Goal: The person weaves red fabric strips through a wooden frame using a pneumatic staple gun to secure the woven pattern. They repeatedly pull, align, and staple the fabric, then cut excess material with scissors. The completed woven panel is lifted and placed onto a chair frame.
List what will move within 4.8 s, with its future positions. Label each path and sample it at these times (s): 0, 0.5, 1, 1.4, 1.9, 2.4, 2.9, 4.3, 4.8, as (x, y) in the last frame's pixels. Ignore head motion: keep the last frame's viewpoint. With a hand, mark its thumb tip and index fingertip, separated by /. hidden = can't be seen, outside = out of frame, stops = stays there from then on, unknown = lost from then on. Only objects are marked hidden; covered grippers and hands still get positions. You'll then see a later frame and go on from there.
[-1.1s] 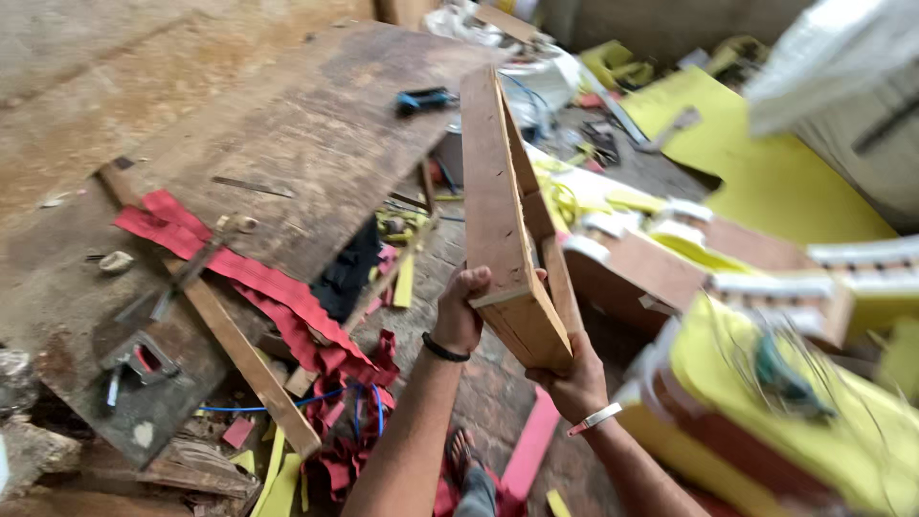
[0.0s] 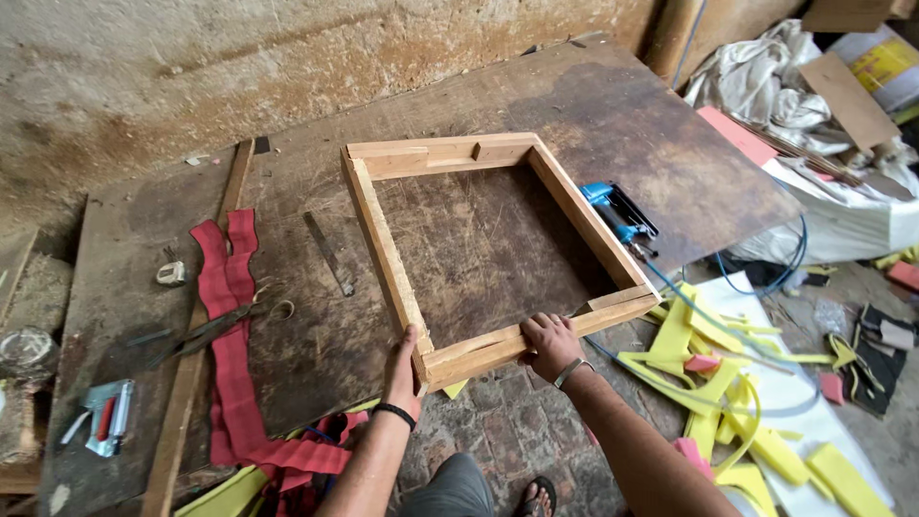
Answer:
square wooden frame: (488, 251) (527, 220) (516, 225) (495, 216) (493, 234) (456, 257) (500, 257) (490, 230) (490, 230)
blue pneumatic staple gun: (620, 215) (620, 215) (669, 199) (644, 224) (704, 185) stops
large metal scissors: (227, 325) (227, 325) (227, 325) (227, 325) (227, 325) (227, 325) (227, 325) (227, 325) (184, 342)
left hand: (408, 331)/(414, 331) (460, 308)/(429, 284) (567, 281)/(557, 268) (667, 253)/(612, 240) (636, 314)/(593, 289) (491, 390)/(485, 376) (492, 405)/(497, 385) (254, 372)/(240, 350) (235, 341)/(246, 330)
right hand: (522, 360)/(523, 335) (529, 329)/(521, 316) (658, 242)/(664, 235) (633, 254)/(648, 234) (675, 196)/(657, 174) (589, 264)/(558, 228) (618, 306)/(605, 279) (370, 325)/(380, 321) (330, 332)/(338, 327)

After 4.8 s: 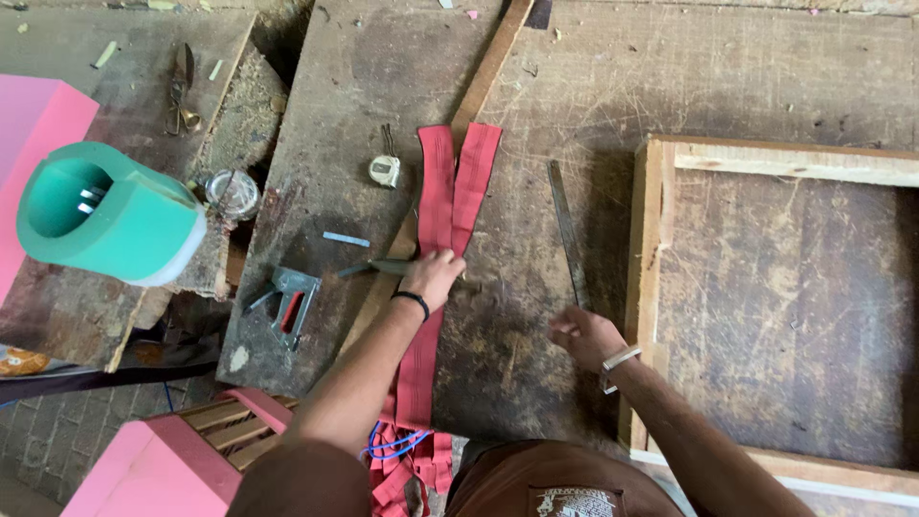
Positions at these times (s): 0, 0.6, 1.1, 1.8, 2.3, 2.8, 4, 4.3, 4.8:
large metal scissors: (402, 267) (390, 214) (399, 206) stops
red fabric strip: (435, 294) (435, 294) (468, 273) (722, 367) outside (872, 426) outside outside outside
left hand: (444, 277)/(456, 269) (406, 235)/(405, 231) (480, 253)/(463, 236) (696, 339)/(693, 324) (817, 357)/(818, 353) (810, 328)/(792, 332) outside (893, 454)/(876, 436) (893, 251)/(836, 240)
right hand: (552, 335)/(557, 326) (565, 345)/(565, 339) (565, 347)/(560, 340) (677, 388)/(662, 380) (870, 446)/(870, 431) (800, 450)/(802, 443) outside outside outside

